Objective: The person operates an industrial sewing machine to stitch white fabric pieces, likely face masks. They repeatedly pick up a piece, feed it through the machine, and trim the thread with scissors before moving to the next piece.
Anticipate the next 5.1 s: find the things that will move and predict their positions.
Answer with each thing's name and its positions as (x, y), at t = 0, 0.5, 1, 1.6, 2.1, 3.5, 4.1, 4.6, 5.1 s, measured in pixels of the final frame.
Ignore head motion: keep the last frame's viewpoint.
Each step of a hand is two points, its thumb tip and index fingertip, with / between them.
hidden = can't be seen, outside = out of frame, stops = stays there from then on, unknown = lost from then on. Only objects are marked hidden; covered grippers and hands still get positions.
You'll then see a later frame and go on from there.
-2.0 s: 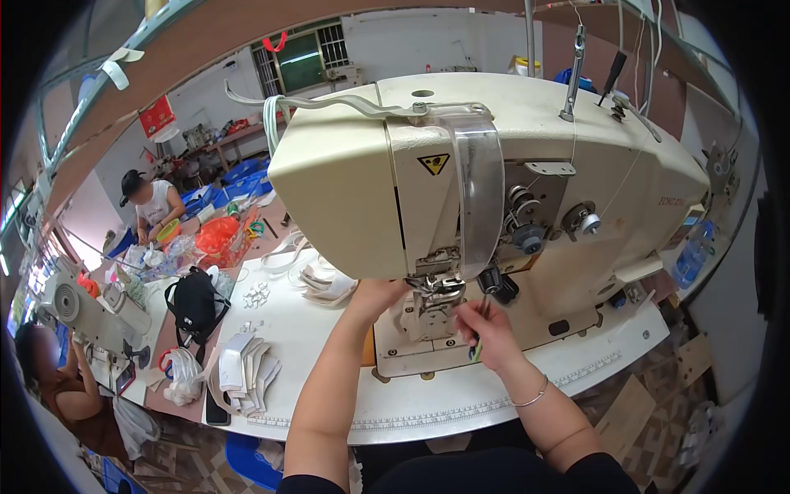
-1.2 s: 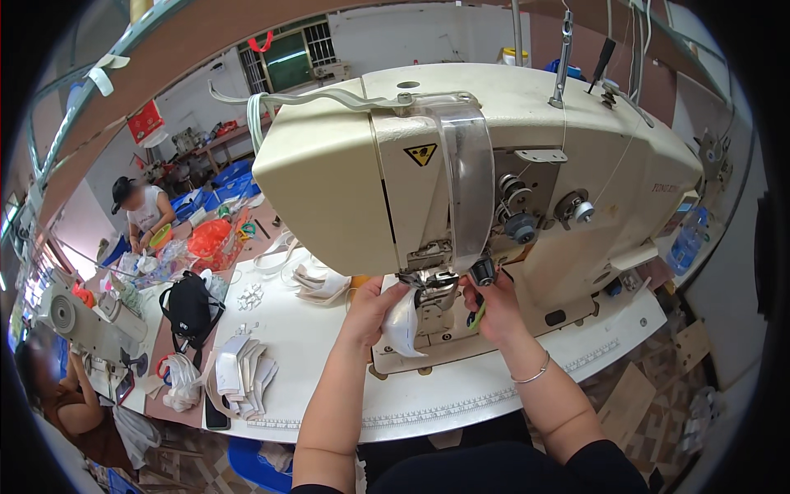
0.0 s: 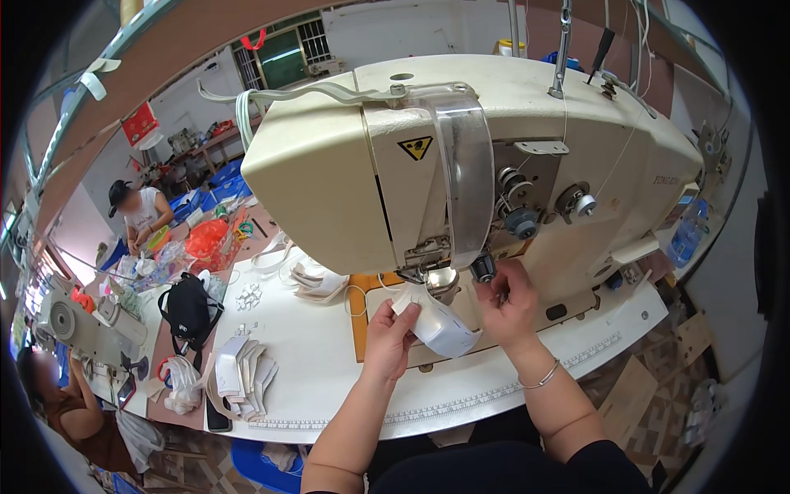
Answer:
white fabric piece: (436, 321) (437, 323) (432, 316) (430, 314) (425, 309) (414, 294) (415, 287) (405, 287) (414, 288)
left hand: (413, 305)/(413, 296) (424, 320)/(414, 306) (417, 312)/(407, 297) (430, 321)/(414, 303) (417, 298)/(410, 288) (413, 297)/(408, 292) (406, 284)/(406, 277) (412, 290)/(404, 278) (402, 275)/(403, 274)
right hand: (476, 282)/(487, 271) (456, 309)/(456, 314) (448, 308)/(447, 311) (467, 296)/(467, 296) (439, 320)/(443, 318) (435, 304)/(438, 310) (474, 282)/(484, 274) (443, 303)/(436, 291) (445, 302)/(438, 289)

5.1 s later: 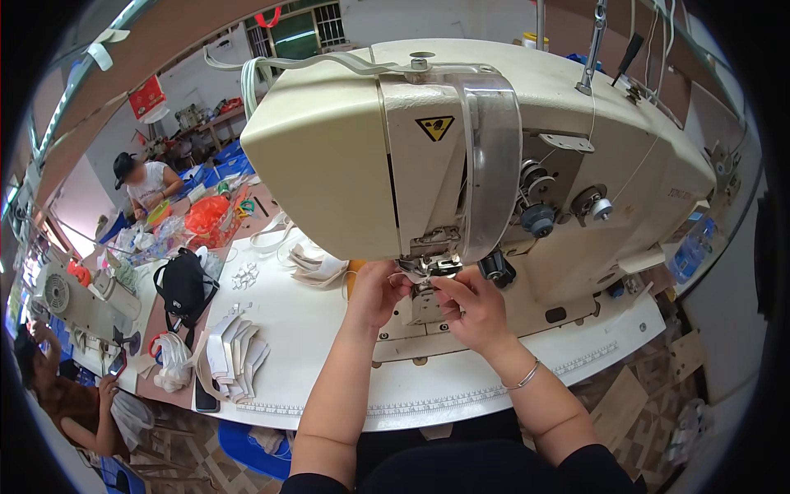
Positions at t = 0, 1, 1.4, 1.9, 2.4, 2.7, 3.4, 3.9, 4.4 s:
green-handled thread snips: hidden hidden hidden (458, 322) (472, 323) (467, 336) (432, 352) (455, 343) (456, 318)
white fabric piece: (413, 278) (389, 277) (397, 311) (404, 294) (406, 267) (392, 268) (319, 263) hidden hidden
white fabric piece: hidden hidden hidden hidden hidden hidden (222, 332) (353, 279) (407, 300)
left hand: (402, 264)/(404, 263) (400, 279)/(397, 264) (408, 316)/(415, 314) (406, 311)/(425, 301) (400, 274)/(409, 273) (403, 276)/(399, 259) (237, 329)/(217, 317) (348, 287)/(349, 282) (406, 281)/(405, 276)
right hand: (444, 295)/(438, 281) (443, 294)/(437, 275) (436, 305)/(440, 308) (438, 296)/(436, 307) (451, 304)/(442, 309) (451, 309)/(445, 313) (407, 342)/(404, 346) (428, 343)/(428, 336) (434, 296)/(431, 302)

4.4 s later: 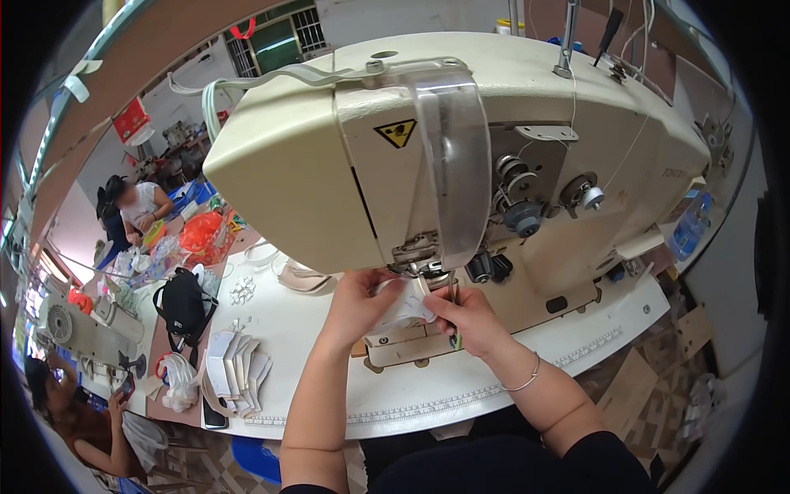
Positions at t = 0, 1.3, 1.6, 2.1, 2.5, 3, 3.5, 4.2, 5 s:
green-handled thread snips: (453, 319) (467, 321) (471, 325) (469, 325) (464, 325) (471, 311) hidden hidden hidden
white fabric piece: (402, 305) (415, 287) (398, 283) (395, 281) (387, 286) (405, 316) (433, 316) (427, 313) (419, 307)
left hand: (399, 286)/(399, 280) (396, 294)/(409, 291) (390, 281)/(395, 279) (388, 280)/(390, 277) (404, 302)/(406, 290) (394, 279)/(389, 268) (409, 298)/(405, 292) (423, 320)/(412, 302) (422, 311)/(407, 294)
right hand: (429, 299)/(427, 305) (442, 304)/(437, 309) (449, 308)/(443, 313) (447, 308)/(442, 314) (442, 307)/(439, 312) (469, 266)/(468, 274) (468, 282)/(476, 278) (450, 311)/(450, 311) (446, 318)/(449, 315)

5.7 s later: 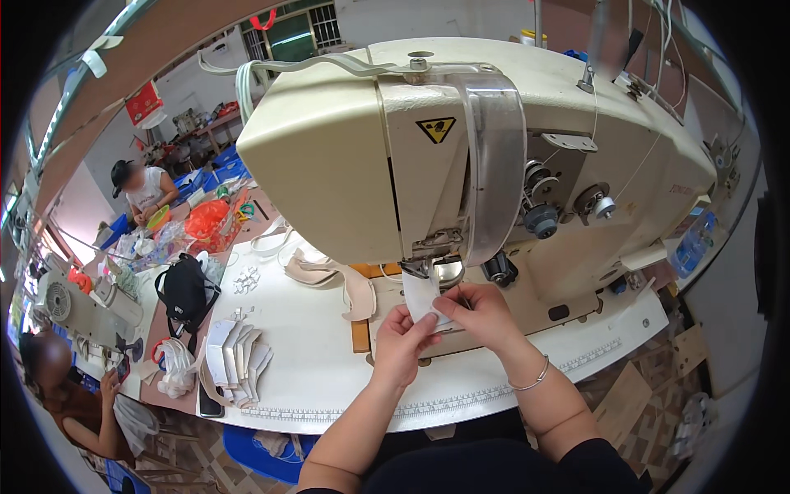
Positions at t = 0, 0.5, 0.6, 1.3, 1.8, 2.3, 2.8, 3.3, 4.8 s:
white fabric piece: (425, 299) (418, 288) (417, 285) (407, 277) (418, 279) (407, 272) (392, 271) (401, 270) (401, 310)
left hand: (427, 312)/(420, 306) (426, 300)/(413, 283) (420, 295)/(409, 277) (411, 277)/(413, 269) (411, 268)/(414, 265) (404, 262)/(410, 262) (402, 271)/(401, 268) (402, 270)/(405, 263) (422, 326)/(425, 321)
right hand: (439, 305)/(442, 308) (442, 300)/(443, 304) (449, 299)/(453, 300) (462, 288)/(461, 277) (450, 302)/(439, 286) (478, 268)/(484, 269) (465, 300)/(471, 274) (478, 291)/(487, 270) (438, 308)/(440, 309)

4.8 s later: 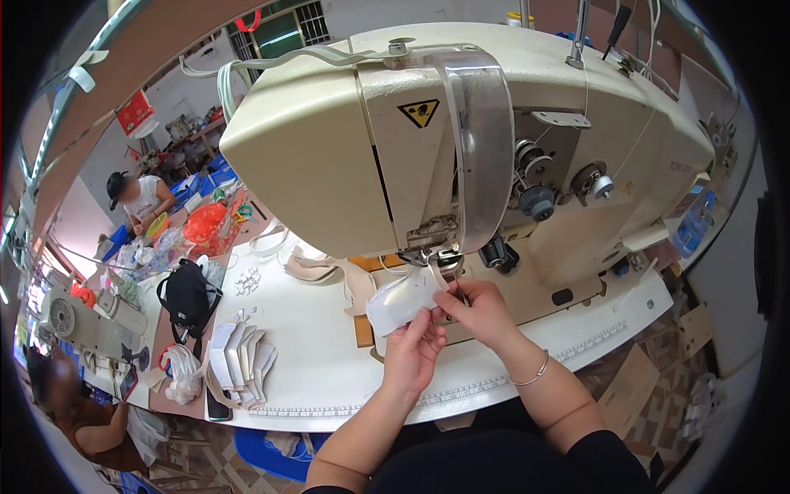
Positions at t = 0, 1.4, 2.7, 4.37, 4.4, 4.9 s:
green-handled thread snips: (459, 296) (467, 319) (412, 336) (471, 304) stops
white fabric piece: (402, 303) (393, 262) hidden hidden hidden hidden
white fabric piece: hidden hidden (394, 344) (411, 284) (412, 285) (425, 277)
left hand: (424, 318)/(427, 312) (395, 267)/(393, 252) (369, 321)/(389, 307) (416, 305)/(420, 295) (415, 305)/(424, 298) (401, 285)/(416, 280)
right hand: (439, 299)/(442, 299) (446, 304)/(441, 310) (391, 341)/(388, 333) (446, 295)/(442, 303) (446, 294)/(442, 302) (444, 292)/(437, 297)

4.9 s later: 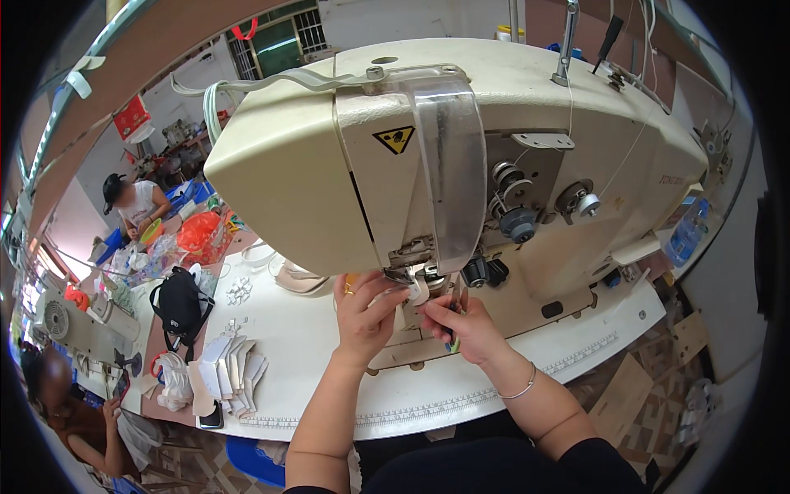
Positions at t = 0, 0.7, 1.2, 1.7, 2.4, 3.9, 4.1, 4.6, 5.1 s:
green-handled thread snips: (457, 321) (460, 325) (452, 328) (457, 324) (471, 301) (465, 303) (465, 305) (464, 309) (455, 311)
white fabric piece: (412, 291) (389, 285) (379, 290) (399, 307) (403, 310) (417, 315) (415, 314) stops
left hand: (389, 299)/(404, 294) (387, 279)/(385, 279) (395, 309)/(401, 293) (391, 286)/(386, 276) (392, 290)/(393, 280) (414, 311)/(402, 292) (418, 314)/(400, 291) (414, 309)/(396, 288) (408, 305)/(393, 286)
right hand: (431, 307)/(424, 311) (439, 315)/(430, 319) (431, 315)/(424, 319) (434, 313)/(428, 318) (474, 265)/(468, 267) (439, 313)/(438, 309) (452, 284)/(452, 283) (440, 318)/(443, 314) (429, 317)/(435, 311)

